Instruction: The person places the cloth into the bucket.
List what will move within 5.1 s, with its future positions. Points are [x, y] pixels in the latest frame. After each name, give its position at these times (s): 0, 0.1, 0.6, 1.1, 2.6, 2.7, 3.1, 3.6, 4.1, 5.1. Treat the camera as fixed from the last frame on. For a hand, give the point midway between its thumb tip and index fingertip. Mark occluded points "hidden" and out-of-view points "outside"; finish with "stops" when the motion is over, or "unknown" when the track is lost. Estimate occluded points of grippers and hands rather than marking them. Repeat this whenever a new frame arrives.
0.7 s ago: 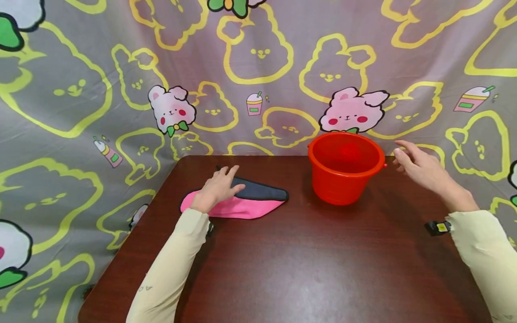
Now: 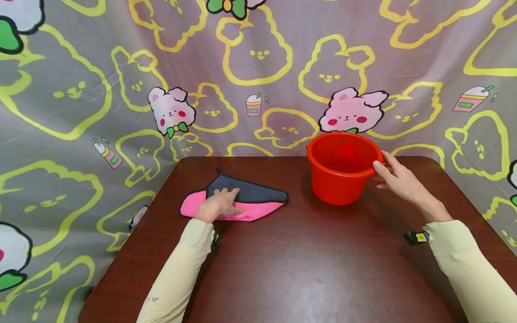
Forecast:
pink and dark gray cloth: [238, 198] [239, 199] [242, 195] [247, 180] [271, 147] [274, 143] [287, 131] [316, 120] [345, 116] [342, 136]
left hand: [240, 201] [240, 204] [240, 197] [242, 178] [256, 143] [258, 139] [267, 127] [292, 113] [317, 112] [326, 138]

